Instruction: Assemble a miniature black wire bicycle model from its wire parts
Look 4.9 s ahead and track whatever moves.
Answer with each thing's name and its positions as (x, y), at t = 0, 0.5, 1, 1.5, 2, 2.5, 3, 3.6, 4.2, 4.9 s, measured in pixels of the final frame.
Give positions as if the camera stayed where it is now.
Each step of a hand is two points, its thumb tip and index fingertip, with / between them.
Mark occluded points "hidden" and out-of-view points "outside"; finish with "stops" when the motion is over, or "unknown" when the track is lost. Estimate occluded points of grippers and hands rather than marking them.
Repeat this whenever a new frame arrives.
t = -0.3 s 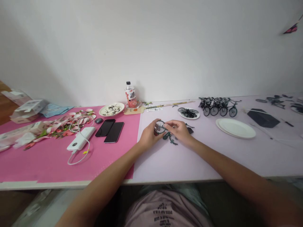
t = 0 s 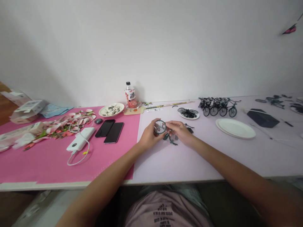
miniature black spoked wire wheel: (160, 127) (149, 120) (146, 125) (146, 125) (146, 126) (146, 126) hidden hidden hidden hidden
left hand: (166, 133)/(161, 119) (155, 123)/(149, 115) (150, 127)/(145, 120) (150, 126)/(152, 124) (156, 132)/(157, 130) (154, 133)/(157, 128) (153, 129)/(155, 125) (154, 127)/(156, 124) (151, 124)/(150, 123) (152, 127)/(153, 125)
right hand: (166, 124)/(164, 127) (169, 121)/(166, 123) (164, 128)/(163, 129) (165, 130)/(164, 131) (164, 130)/(163, 133) (166, 130)/(164, 131) (164, 132)/(163, 134) (167, 129)/(163, 130) (164, 135)/(164, 136) (172, 126)/(166, 123)

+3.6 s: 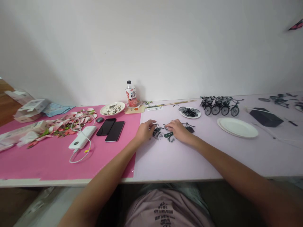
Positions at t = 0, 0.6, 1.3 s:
right hand: (168, 128)/(164, 129) (165, 133)/(165, 135) (173, 125)/(167, 122)

